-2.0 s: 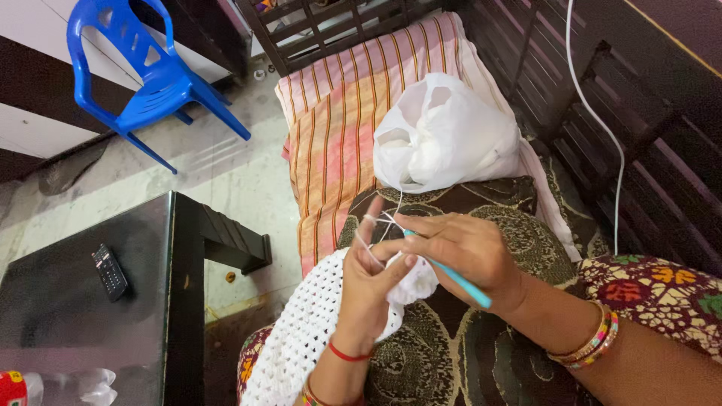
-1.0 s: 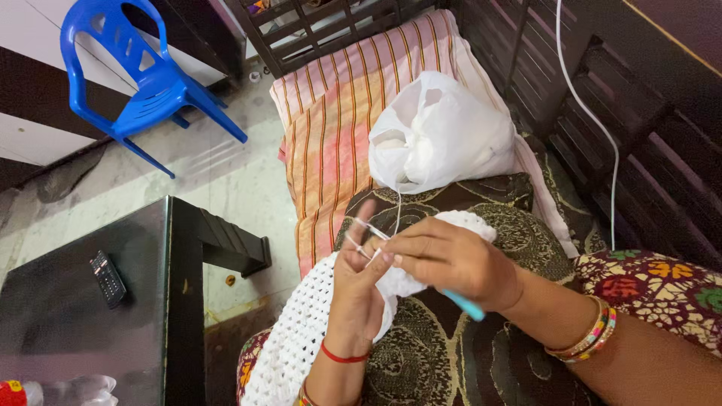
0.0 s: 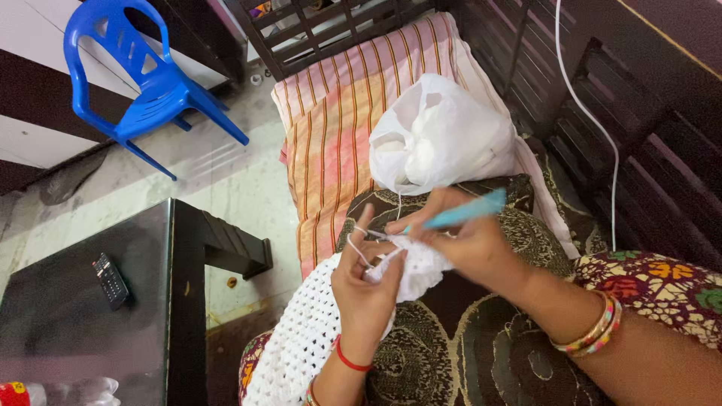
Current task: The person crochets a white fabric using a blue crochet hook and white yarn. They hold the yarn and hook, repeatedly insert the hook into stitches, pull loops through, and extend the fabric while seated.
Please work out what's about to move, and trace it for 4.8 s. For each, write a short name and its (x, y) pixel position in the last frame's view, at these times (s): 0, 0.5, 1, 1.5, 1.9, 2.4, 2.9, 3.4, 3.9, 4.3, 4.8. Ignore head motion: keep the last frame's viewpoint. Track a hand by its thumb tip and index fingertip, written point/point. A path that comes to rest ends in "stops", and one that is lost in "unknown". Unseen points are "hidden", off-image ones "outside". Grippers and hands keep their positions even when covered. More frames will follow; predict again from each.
blue crochet hook: (448, 217) (460, 193) (451, 200) (449, 197) (448, 295) (448, 264) (437, 254) (451, 216) (451, 189) (465, 269) (455, 185)
white crocheted fabric: (318, 310) (316, 312) (312, 313) (308, 314) (313, 313) (313, 313) (314, 313) (314, 315) (297, 318) (306, 316) (314, 310)
left hand: (404, 254)/(364, 206) (393, 247)/(359, 205) (397, 253)/(356, 201) (390, 255)/(348, 201) (392, 251)/(346, 204) (400, 254)/(391, 238) (401, 259)/(357, 211) (398, 254)/(350, 206) (385, 255)/(329, 190) (397, 244)/(369, 192) (402, 250)/(352, 193)
right hand: (412, 230)/(419, 222) (432, 200)/(429, 207) (417, 219)/(417, 216) (422, 221)/(423, 220) (400, 275)/(396, 258) (405, 261)/(407, 250) (408, 250)/(405, 245) (410, 229)/(418, 228) (430, 211)/(425, 212) (409, 271)/(406, 263) (430, 204)/(431, 206)

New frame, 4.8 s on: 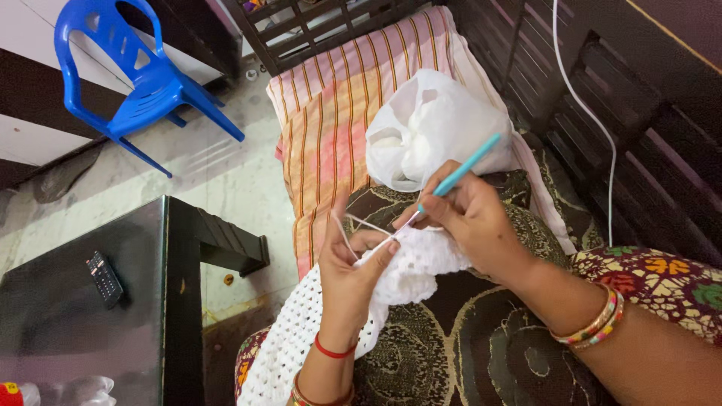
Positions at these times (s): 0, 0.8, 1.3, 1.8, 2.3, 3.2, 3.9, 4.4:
blue crochet hook: (450, 182) (445, 218) (443, 210) (444, 285) (452, 189) (434, 256) (449, 244) (446, 203)
white crocheted fabric: (308, 308) (311, 313) (308, 314) (310, 313) (306, 313) (308, 312) (301, 312) (294, 315)
left hand: (397, 247)/(346, 190) (397, 248)/(351, 197) (391, 249)/(364, 204) (396, 249)/(371, 205) (391, 247)/(372, 208) (401, 253)/(368, 204) (389, 254)/(373, 204) (375, 243)/(356, 203)
right hand: (425, 201)/(426, 202) (407, 233)/(413, 228) (407, 233)/(411, 225) (407, 254)/(402, 242) (424, 201)/(428, 209) (403, 251)/(406, 243) (408, 245)/(405, 231) (410, 233)/(417, 232)

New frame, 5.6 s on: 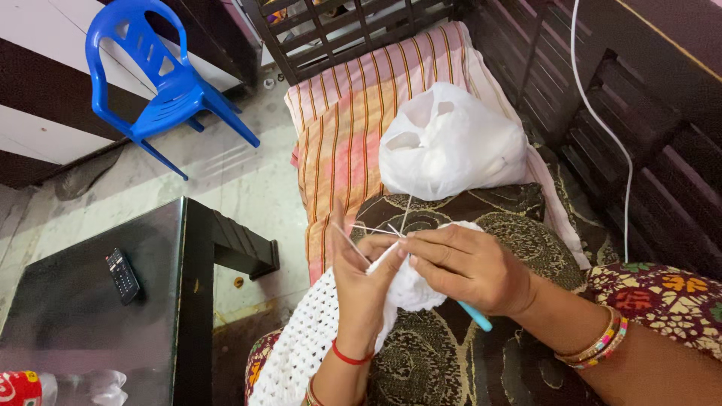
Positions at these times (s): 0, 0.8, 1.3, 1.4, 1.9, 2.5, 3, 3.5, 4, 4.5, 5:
blue crochet hook: (469, 309) (484, 213) (464, 250) (480, 212) (466, 235) (475, 271) (470, 215) (479, 199) (481, 200) (466, 207) (489, 207)
white crocheted fabric: (320, 317) (324, 317) (323, 315) (319, 318) (323, 312) (319, 313) (323, 314) (320, 319) (315, 317) (319, 312) (306, 323)
white yarn strand: (372, 230) (389, 229) (389, 235) (385, 231) (382, 240) (387, 232) (392, 233) (388, 235) (385, 233) (389, 230) (377, 227)
left hand: (404, 250)/(341, 202) (408, 252)/(381, 207) (411, 259)/(390, 211) (401, 252)/(377, 208) (415, 266)/(394, 211) (404, 257)/(378, 204) (417, 256)/(385, 207) (405, 253)/(383, 211) (398, 250)/(380, 210) (413, 260)/(385, 199) (405, 253)/(343, 180)
right hand: (426, 276)/(421, 260) (445, 222)/(445, 222) (427, 252)/(422, 245) (443, 220)/(445, 222) (422, 244)/(429, 241) (424, 271)/(423, 267) (428, 229)/(435, 223) (451, 209)/(452, 214) (451, 208)/(451, 212) (432, 217)/(436, 221) (452, 231)/(453, 223)

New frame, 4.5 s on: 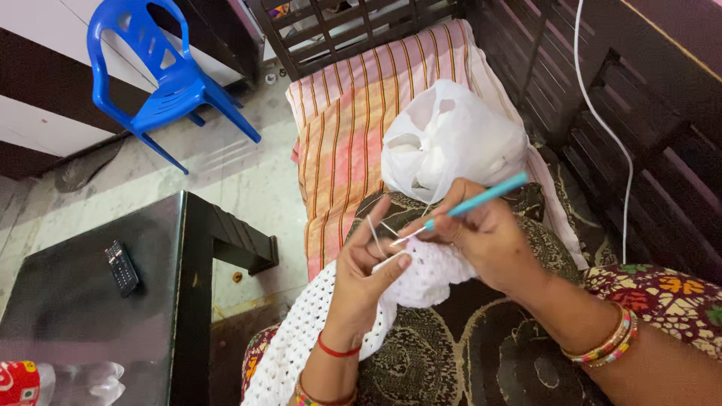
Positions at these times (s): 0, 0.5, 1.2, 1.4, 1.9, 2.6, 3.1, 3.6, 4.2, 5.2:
blue crochet hook: (465, 206) (488, 207) (471, 308) (481, 245) (473, 287) (481, 224) (468, 237) (470, 212) (493, 310) (490, 300)
white crocheted fabric: (317, 309) (304, 320) (313, 317) (313, 315) (320, 308) (318, 312) (320, 311) (307, 316) (358, 290) (354, 292)
white yarn strand: (388, 229) (377, 225) (370, 230) (371, 230) (388, 227) (387, 231) (377, 240) (388, 235) (370, 225) (352, 222)
left hand: (412, 259)/(385, 198) (404, 251)/(343, 179) (404, 250)/(322, 196) (404, 249)/(316, 195) (408, 256)/(396, 209) (406, 254)/(381, 205) (417, 263)/(399, 209) (399, 256)/(377, 204) (350, 242)/(330, 196) (286, 238)/(281, 207)
right hand: (432, 216)/(435, 220) (451, 230)/(452, 223) (428, 278)/(421, 261) (437, 247)/(437, 242) (426, 263)/(419, 254) (439, 233)/(440, 229) (426, 243)/(430, 240) (437, 240)/(437, 235) (435, 274)/(432, 257) (437, 256)/(437, 253)

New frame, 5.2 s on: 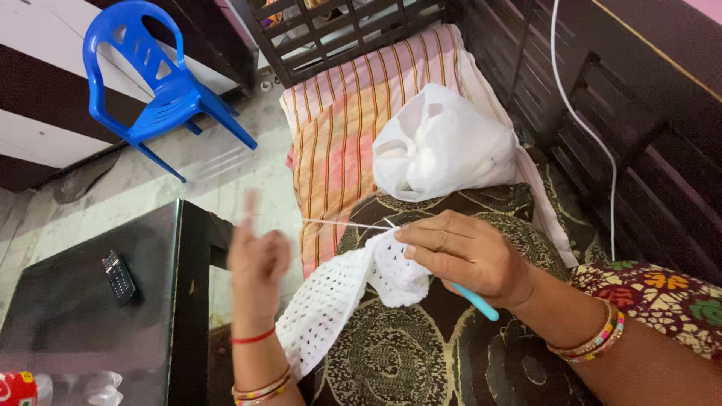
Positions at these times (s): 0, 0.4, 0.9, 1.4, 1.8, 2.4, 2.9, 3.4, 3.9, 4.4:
blue crochet hook: (467, 294) (470, 292) (460, 296) (444, 280) (432, 260) (434, 242) (456, 199) (441, 215) (445, 202) (446, 306)
white crocheted fabric: (336, 290) (345, 286) (296, 316) (295, 317) (303, 312) (307, 313) (302, 318) (307, 313) (298, 315) (299, 314)
white yarn strand: (338, 223) (355, 235) (353, 227) (341, 233) (361, 227) stops
left hand: (272, 240)/(268, 210) (325, 249)/(326, 234) (380, 257)/(320, 191) (381, 249)/(284, 209) (399, 264)/(347, 206) (398, 256)/(379, 219) (383, 252)/(341, 201) (397, 262)/(359, 208) (385, 258)/(364, 207) (386, 256)/(363, 207)
right hand: (416, 253)/(416, 250) (414, 255)/(414, 249) (401, 268)/(399, 261) (402, 263)/(403, 260) (397, 254)/(401, 246) (398, 248)/(396, 239) (432, 203)/(431, 213) (403, 232)/(406, 227) (421, 218)/(420, 224) (404, 278)/(396, 262)

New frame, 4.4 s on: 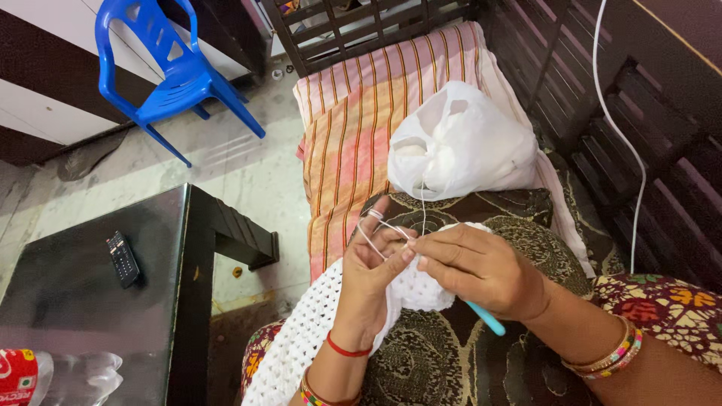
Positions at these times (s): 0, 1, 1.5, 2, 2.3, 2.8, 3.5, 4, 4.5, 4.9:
blue crochet hook: (478, 310) (486, 200) (493, 203) (479, 224) (458, 267) (480, 210) (483, 257) (475, 284) (465, 281) (485, 199)
white yarn strand: (390, 227) (392, 234) (389, 228) (391, 224) (381, 218) (383, 230) (373, 227) (390, 225) (380, 242) (394, 231)
left hand: (413, 255)/(387, 203) (419, 253)/(392, 211) (406, 248)/(386, 207) (417, 261)/(388, 205) (424, 261)/(359, 204) (402, 248)/(353, 196) (413, 249)/(327, 195) (415, 256)/(393, 209) stops
right hand: (433, 278)/(428, 261) (457, 208)/(460, 212) (460, 211)/(457, 217) (435, 239)/(442, 236) (435, 258)/(433, 240) (452, 231)/(450, 234) (435, 257)/(432, 245) (434, 258)/(429, 252) (437, 259)/(422, 247) (461, 200)/(459, 209)

